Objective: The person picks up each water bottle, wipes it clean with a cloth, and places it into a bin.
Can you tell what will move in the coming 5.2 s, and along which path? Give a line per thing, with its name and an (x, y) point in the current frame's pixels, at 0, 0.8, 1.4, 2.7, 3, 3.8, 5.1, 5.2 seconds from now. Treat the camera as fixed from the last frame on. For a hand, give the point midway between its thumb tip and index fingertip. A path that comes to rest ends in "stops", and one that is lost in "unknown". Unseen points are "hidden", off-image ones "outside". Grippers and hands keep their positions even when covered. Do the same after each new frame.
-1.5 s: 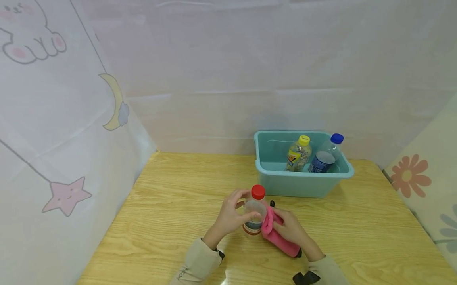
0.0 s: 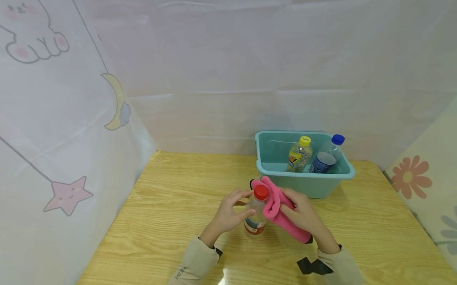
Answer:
pink cloth with black trim: (281, 213) (281, 224) (281, 233) (294, 238) (294, 239) (301, 240) stops
right hand: (280, 197) (275, 209) (274, 215) (297, 232) (293, 238) (316, 199) (339, 176) (338, 176)

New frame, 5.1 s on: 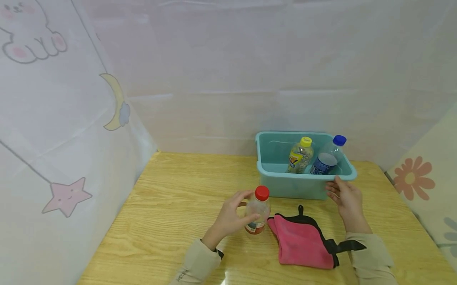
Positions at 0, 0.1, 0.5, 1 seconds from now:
clear bottle with red cap: (258, 211) (258, 208) (263, 193) (268, 170)
left hand: (262, 204) (262, 202) (265, 187) (269, 162)

